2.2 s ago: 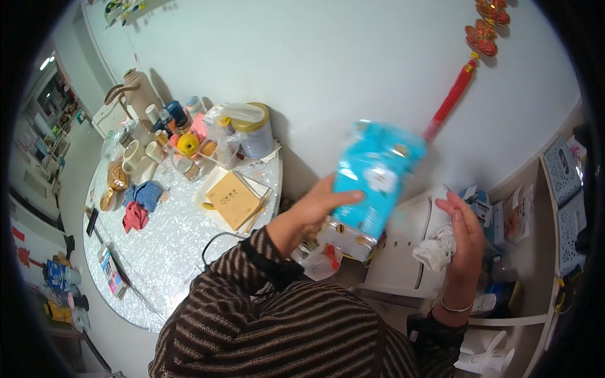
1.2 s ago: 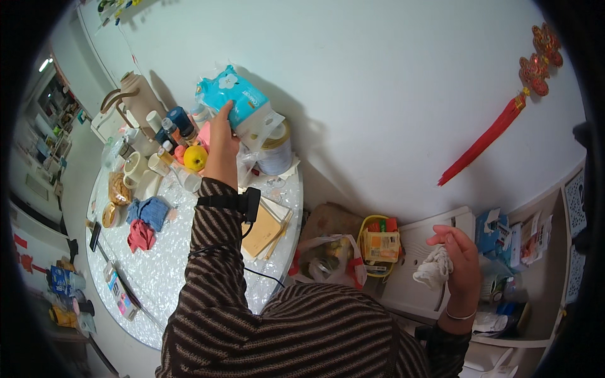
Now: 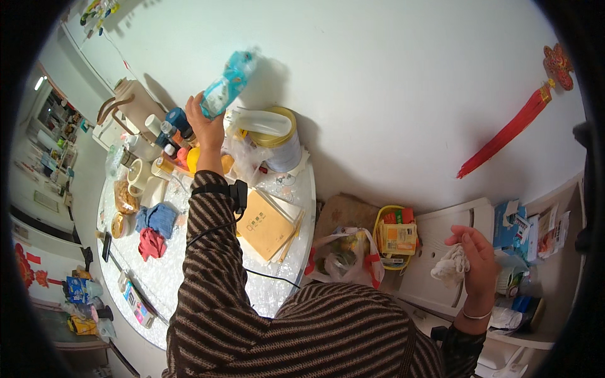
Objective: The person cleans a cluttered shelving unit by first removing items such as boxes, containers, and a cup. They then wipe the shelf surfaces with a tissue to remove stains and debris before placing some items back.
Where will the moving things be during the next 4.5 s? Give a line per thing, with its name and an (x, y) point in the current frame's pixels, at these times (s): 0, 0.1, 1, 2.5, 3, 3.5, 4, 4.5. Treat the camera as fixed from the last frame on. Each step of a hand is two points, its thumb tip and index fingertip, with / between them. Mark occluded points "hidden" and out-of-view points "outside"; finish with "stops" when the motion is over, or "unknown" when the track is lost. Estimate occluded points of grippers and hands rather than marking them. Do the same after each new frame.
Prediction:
turquoise wet wipes pack: (228, 83) (237, 91) (242, 100) stops
crumpled white tissue: (450, 265) (447, 263) (448, 251) (455, 327) (450, 318) (440, 319) (432, 329) (424, 339)
white plastic high chair tray: (440, 250) (440, 250) (440, 250) (458, 265) (456, 258) (449, 255) (444, 255) (443, 261)
left hand: (222, 110)/(202, 94) (227, 115)/(213, 96) (234, 133)/(239, 131) (475, 288)/(480, 282) (473, 292)/(476, 281) (462, 294)/(464, 283) (450, 297)/(451, 286) (456, 305)/(462, 289)
right hand: (466, 234)/(455, 228) (462, 232)/(451, 227) (473, 235)/(462, 225) (460, 330)/(463, 320) (458, 313)/(464, 306) (446, 312)/(449, 308) (433, 314)/(435, 314) (435, 326)/(433, 319)

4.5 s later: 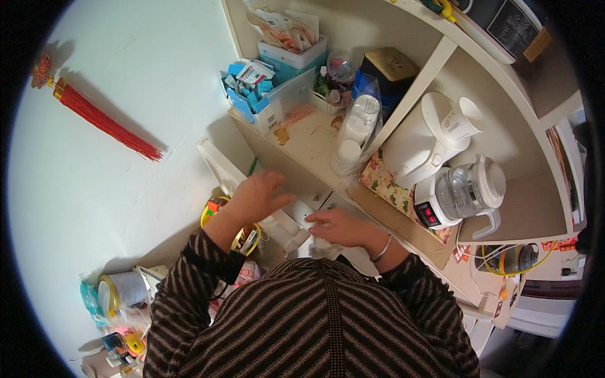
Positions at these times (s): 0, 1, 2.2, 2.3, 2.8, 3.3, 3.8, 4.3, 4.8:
crumpled white tissue: (324, 246) (349, 213) (274, 151) (273, 150) (283, 140) (285, 159) (331, 168) (315, 135) (313, 132)
paper cups in clear plastic sleeve: (356, 132) (334, 129) (163, 369) (170, 375) outside (153, 373) stops
translucent flat plastic lid: (286, 104) (286, 104) (286, 104) (286, 104) (286, 104) (286, 104) (286, 104) (288, 106) (297, 120)
left hand: (294, 200)/(284, 183) (302, 124)/(311, 109) outside outside outside (139, 299)/(128, 295) (237, 117)/(224, 117) (248, 99)/(242, 103) (238, 111)/(240, 115)
right hand: (310, 233)/(309, 224) (356, 194)/(351, 191) (262, 131)/(255, 135) (261, 129)/(254, 132) (284, 119)/(275, 123) (291, 142)/(285, 140) (338, 150)/(332, 148) (311, 114)/(313, 90) (311, 116)/(313, 113)

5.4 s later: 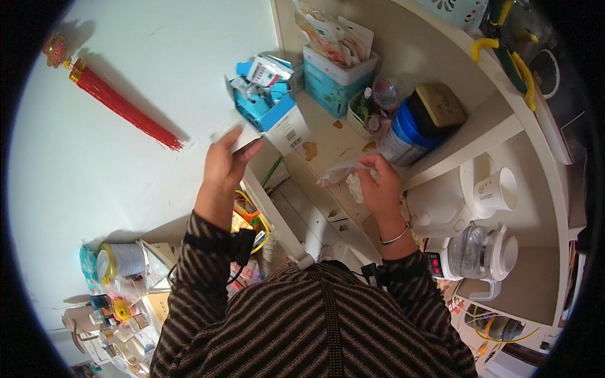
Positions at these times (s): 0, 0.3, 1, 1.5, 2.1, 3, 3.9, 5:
crumpled white tissue: (356, 185) (347, 185) (173, 281) (177, 338) (180, 324) (335, 183) (342, 174) (332, 181)
blue and white carton of sachets: (268, 101) (191, 160) (168, 337) outside outside hidden hidden hidden
translucent flat plastic lid: (342, 172) (332, 173) (164, 284) (176, 349) (176, 346) (176, 346) hidden hidden
left hand: (235, 129)/(241, 126) (166, 206)/(173, 195) (184, 363)/(184, 355) outside outside/(209, 377) (211, 243)/(216, 246) (287, 135)/(287, 130) (340, 83)/(333, 68)
right hand: (359, 166)/(363, 161) (355, 163)/(356, 155) (155, 270)/(153, 268) (162, 342)/(163, 339) (161, 321)/(155, 313) (342, 161)/(338, 152) (347, 168)/(350, 161) (340, 171)/(343, 171)

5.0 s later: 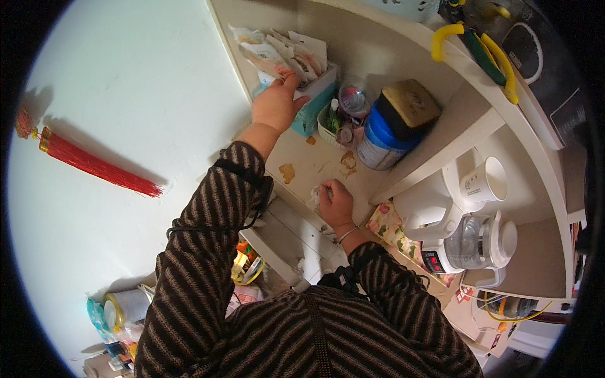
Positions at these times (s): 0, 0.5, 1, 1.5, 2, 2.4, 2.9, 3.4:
teal box with white rim holding packets: (304, 90) (304, 90) (298, 93) (298, 93) (272, 130) (263, 138) (261, 136) (178, 214)
left hand: (304, 99)/(295, 85) (297, 103)/(291, 90) (276, 93)/(273, 74) (286, 101)/(287, 78) (253, 153)/(248, 129) (249, 159)/(245, 135) (254, 161)/(243, 136) (173, 267)/(145, 249)

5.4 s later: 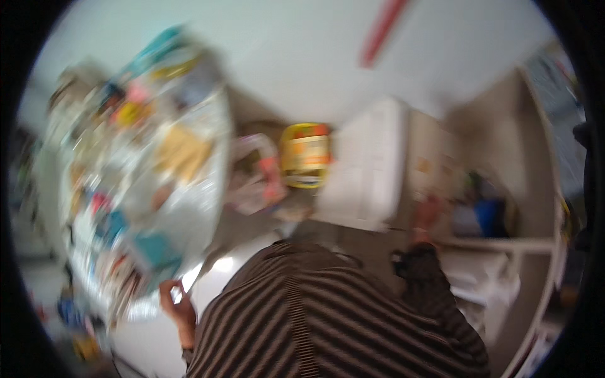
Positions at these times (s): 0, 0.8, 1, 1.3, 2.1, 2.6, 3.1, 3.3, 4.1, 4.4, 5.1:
crumpled white tissue: hidden (421, 161) (417, 164) (423, 169) (436, 176) (379, 166) (366, 163) (400, 176) (431, 241) stops
flat white case with QR code: hidden (443, 140) (439, 140) (439, 141) (443, 122) (345, 102) (372, 100) (449, 64) hidden hidden hidden
left hand: (180, 282)/(178, 284) (260, 183)/(258, 183) (267, 172)/(266, 172) (276, 157)/(274, 155) (339, 132)/(338, 127) (321, 110)/(324, 114) (334, 99)/(340, 101) (404, 57)/(409, 56) unknown
right hand: (425, 192)/(426, 195) (431, 152)/(438, 153) (425, 156)/(432, 153) (427, 152)/(442, 153) (456, 144)/(433, 127) (389, 130)/(357, 132) (371, 134)/(356, 136) (415, 149)/(396, 147) (450, 227)/(441, 220) stops

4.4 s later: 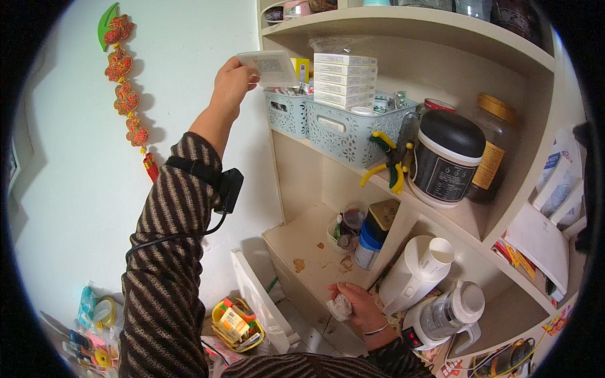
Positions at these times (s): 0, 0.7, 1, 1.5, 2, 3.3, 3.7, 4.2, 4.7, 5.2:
crumpled white tissue: (340, 306) (347, 304) (350, 303) (352, 304) (328, 289) (323, 183) (330, 188) (335, 179) (351, 177) (360, 186)
flat white case with QR code: (268, 69) (269, 71) (276, 73) (284, 82) hidden hidden hidden hidden hidden hidden
left hand: (249, 69)/(256, 64) (256, 61)/(263, 65) (264, 72)/(269, 78) (267, 83)/(267, 78) (261, 234)/(260, 233) (265, 258)/(260, 261) stops
right hand: (342, 285)/(330, 289) (350, 283)/(339, 287) (353, 282)/(343, 286) (356, 284)/(347, 289) (333, 288)/(332, 278) (324, 188)/(330, 179) (336, 186)/(336, 184) (339, 179)/(341, 177) (353, 179)/(355, 177) (363, 190)/(365, 189)

